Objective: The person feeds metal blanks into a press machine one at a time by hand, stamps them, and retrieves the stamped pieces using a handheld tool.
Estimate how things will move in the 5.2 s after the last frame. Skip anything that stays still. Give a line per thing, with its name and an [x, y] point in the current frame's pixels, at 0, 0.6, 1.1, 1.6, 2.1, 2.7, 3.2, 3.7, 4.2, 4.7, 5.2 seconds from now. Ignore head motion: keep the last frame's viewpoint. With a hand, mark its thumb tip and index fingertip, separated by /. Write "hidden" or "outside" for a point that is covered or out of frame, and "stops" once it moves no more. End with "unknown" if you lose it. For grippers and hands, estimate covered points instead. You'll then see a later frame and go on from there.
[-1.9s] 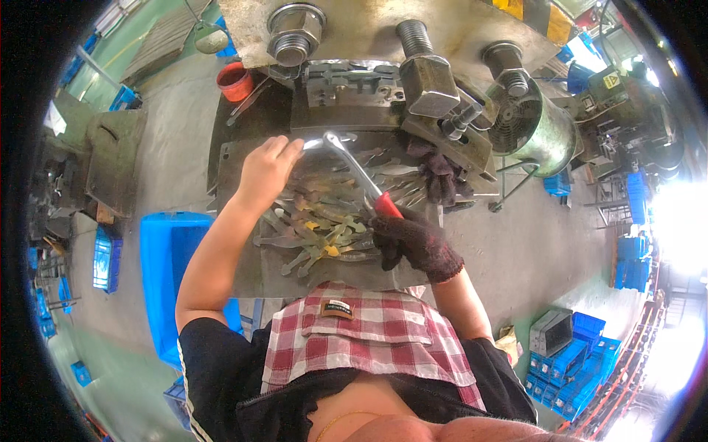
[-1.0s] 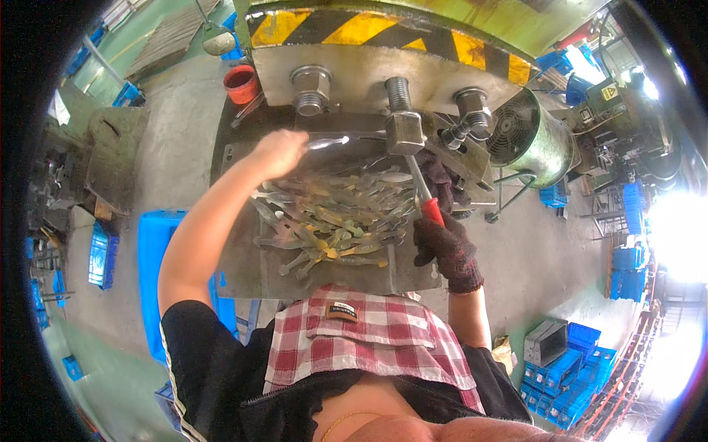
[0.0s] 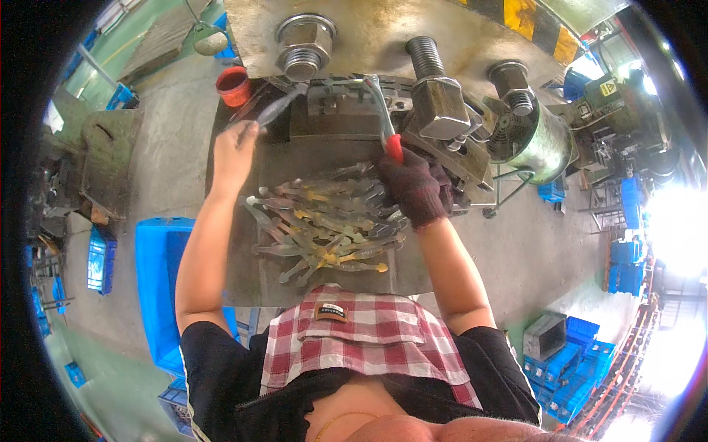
red-handled metal pickup tool: [386, 122] [372, 186] [400, 181] [404, 153] [386, 120] [364, 178] [370, 187] [414, 162] [407, 145] [391, 122] [363, 184]
flat metal blank: [275, 108] [329, 150] [354, 137] [359, 107] [350, 81] [352, 84] hidden hidden hidden hidden hidden
flat metal blank with yellow tip: hidden hidden [311, 151] [292, 126] [272, 101] [318, 142] [327, 146] [375, 115] [370, 97] [355, 83] [356, 82]
flat metal blank: hidden hidden hidden hidden hidden hidden hidden [315, 146] [298, 130] [281, 112] [320, 145]
left hand: [254, 124]/[259, 131] [305, 156]/[302, 140] [296, 158]/[288, 152] [323, 70]/[315, 68] [258, 112]/[260, 117] [299, 154]/[296, 145] [301, 143]/[303, 151] [293, 153]/[290, 150] [308, 69]/[305, 63] [259, 126]/[266, 136] [296, 146]/[299, 159]
right hand: [379, 161]/[386, 159] [385, 226]/[380, 237] [403, 218]/[397, 219] [404, 190]/[402, 196] [377, 156]/[379, 161] [379, 217]/[370, 226] [377, 223]/[376, 230] [412, 204]/[409, 212] [398, 186]/[398, 195] [381, 155]/[385, 165] [378, 223]/[374, 230]

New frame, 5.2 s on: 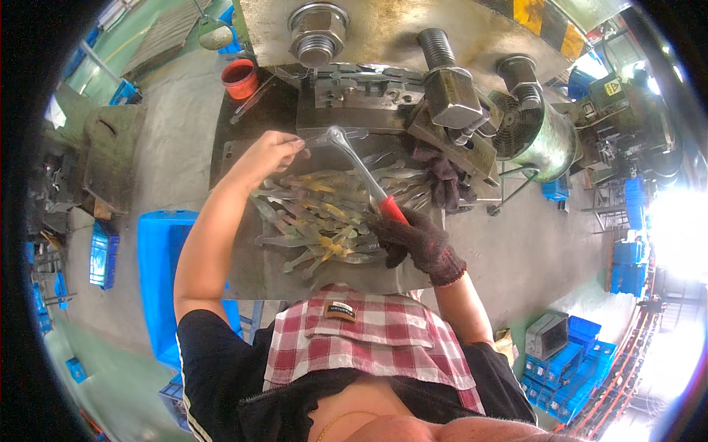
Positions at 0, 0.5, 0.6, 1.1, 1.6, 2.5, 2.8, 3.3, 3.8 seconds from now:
red-handled metal pickup tool: [368, 179] [374, 191] [389, 190] [437, 180] [402, 127] [382, 172] [371, 187] [405, 177] [417, 162]
flat metal blank: [324, 139] [332, 153] [345, 151] [391, 121] [360, 81] [359, 77] hidden hidden hidden
flat metal blank: hidden hidden hidden [331, 116] [327, 123] [320, 136] [330, 146] [365, 128] [376, 111]
left hand: [299, 140]/[302, 154] [311, 164]/[309, 150] [315, 166]/[310, 145] [308, 119]/[306, 110] [292, 64]/[286, 58] [296, 142]/[297, 139] [308, 157]/[315, 144] [310, 144]/[309, 136] [313, 66]/[309, 59]
right hand: [383, 219]/[378, 226] [391, 230]/[384, 238] [399, 232]/[394, 240] [436, 215]/[427, 222] [396, 162]/[396, 170] [392, 219]/[384, 225] [386, 225]/[378, 235] [407, 220]/[404, 224] [416, 203]/[411, 211]

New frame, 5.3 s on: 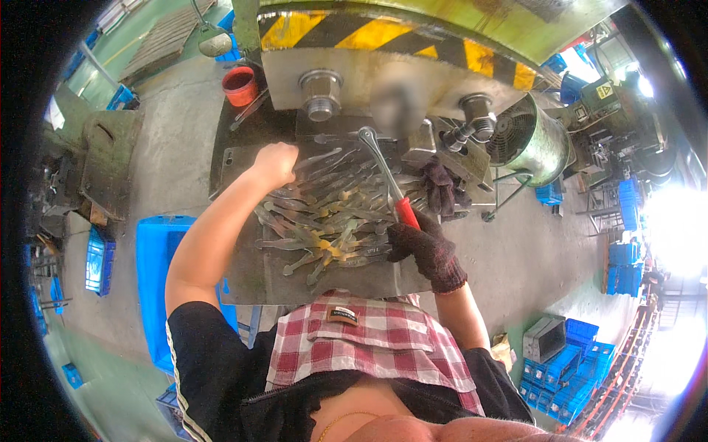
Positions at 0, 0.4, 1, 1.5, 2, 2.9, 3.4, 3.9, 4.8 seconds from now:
red-handled metal pickup tool: [391, 180] [406, 180] [402, 139] [402, 141] [391, 173] [409, 166] [395, 133] [403, 141] [370, 190]
flat metal blank: [347, 138] [354, 117] [364, 86] [355, 84] hidden hidden hidden hidden hidden
flat metal blank: [313, 160] [297, 125] [299, 121] [300, 119] [344, 132] [360, 118] [351, 84] hidden hidden
flat metal blank: hidden hidden hidden hidden hidden [342, 94] [273, 92] [290, 116] [328, 154]
left hand: [290, 171]/[285, 164] [284, 126]/[282, 125] [290, 72]/[287, 70] [279, 128]/[285, 139] [303, 159]/[299, 150] [327, 90]/[325, 89] [263, 98]/[267, 104] [271, 126]/[277, 134] [301, 164]/[304, 149]
right hand: [396, 226]/[391, 214] [408, 215]/[401, 205] [394, 166]/[392, 167] [393, 178]/[396, 178] [390, 214]/[388, 215] [409, 204]/[406, 207] [388, 156]/[391, 167] [391, 176]/[391, 181] [386, 229]/[382, 239]

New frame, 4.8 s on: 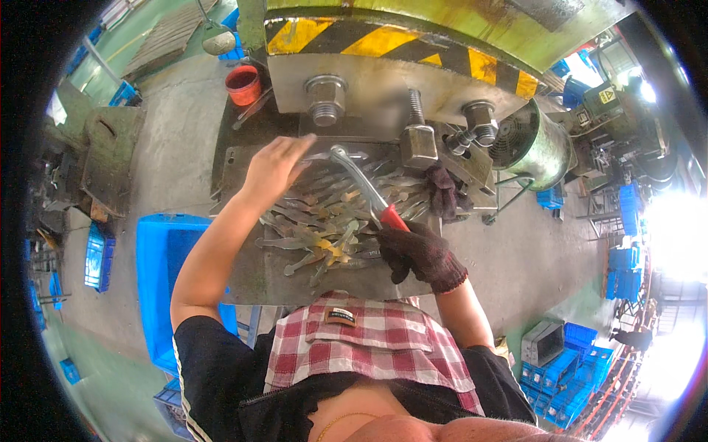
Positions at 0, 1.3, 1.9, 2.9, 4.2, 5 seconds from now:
red-handled metal pickup tool: [371, 192] [394, 136] [370, 177] [403, 170] [393, 131] [384, 137]
flat metal blank: hidden [277, 101] [327, 140] [342, 118] hidden hidden
flat metal blank: hidden hidden hidden [318, 96] [277, 114] [268, 133]
left hand: [301, 165]/[305, 150] [264, 114]/[272, 125] [303, 148]/[304, 139] [313, 95]/[302, 96] [260, 132]/[265, 137] [253, 148]/[260, 154]
right hand: [386, 231]/[382, 241] [381, 163]/[387, 165] [381, 223]/[375, 231] [418, 209]/[411, 216] [380, 152]/[385, 161] [379, 175]/[388, 189]

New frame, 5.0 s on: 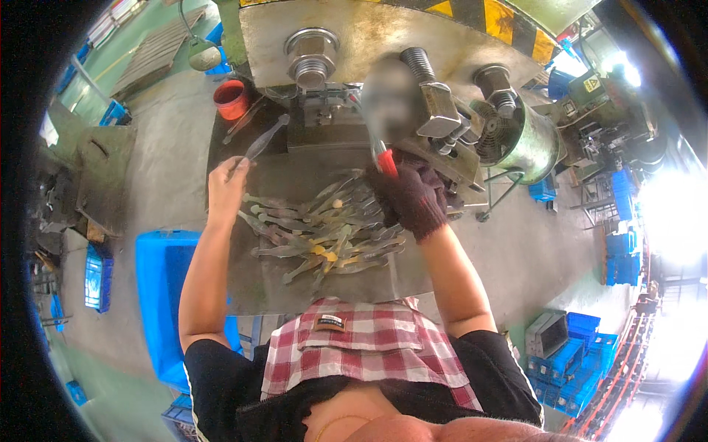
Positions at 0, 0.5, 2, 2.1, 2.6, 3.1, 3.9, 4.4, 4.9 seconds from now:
red-handled metal pickup tool: [375, 141] [372, 195] [410, 172] [404, 167] [379, 134] [351, 188] [401, 184] [393, 151] [382, 141]
flat metal blank: [261, 143] [310, 167] [356, 131] [353, 116] [348, 93] hidden hidden hidden hidden
flat metal blank: hidden hidden [338, 91] [328, 95] [272, 117] [300, 154] [329, 118] [348, 97] hidden
flat metal blank: hidden hidden hidden hidden hidden hidden [281, 156] [275, 134] [270, 112]
left hand: [247, 158]/[254, 164] [287, 172]/[293, 182] [311, 87]/[302, 83] [299, 72]/[291, 65] [255, 132]/[257, 140] [283, 162]/[279, 166] [264, 161]/[261, 156] [291, 87]/[288, 86] [251, 129]/[252, 136]
right hand: [372, 180]/[381, 193] [387, 241]/[385, 219] [418, 216]/[410, 210] [410, 204]/[404, 199] [368, 166]/[370, 161] [368, 231]/[364, 227] [403, 219]/[395, 220] [385, 179]/[386, 176] [370, 165]/[375, 163]

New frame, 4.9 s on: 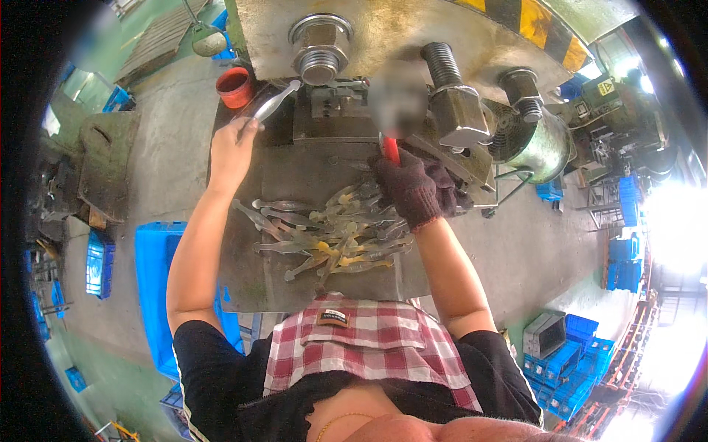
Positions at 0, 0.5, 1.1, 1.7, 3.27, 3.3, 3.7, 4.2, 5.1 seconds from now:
red-handled metal pickup tool: [386, 136] [343, 181] [378, 172] [398, 146] [401, 105] [405, 104] [365, 190] [343, 197] [425, 180]
flat metal blank: [271, 105] [300, 153] [335, 139] [358, 98] hidden hidden hidden hidden hidden
flat metal blank: hidden hidden [270, 186] hidden [273, 131] [274, 131] [280, 153] [294, 159] [386, 133]
left hand: [252, 123]/[253, 130] [274, 162]/[279, 149] [245, 200]/[242, 194] [279, 65]/[279, 62] [244, 149]/[247, 155] [244, 150]/[248, 156] [255, 161]/[260, 171] [274, 175]/[272, 168] [282, 146]/[279, 144]
right hand: [373, 161]/[379, 158] [361, 223]/[357, 231] [389, 215]/[382, 220] [395, 187]/[393, 193] [381, 136]/[389, 140] [384, 135]/[392, 138] [386, 234]/[377, 217] [370, 244]/[360, 233] [434, 220]/[422, 221]

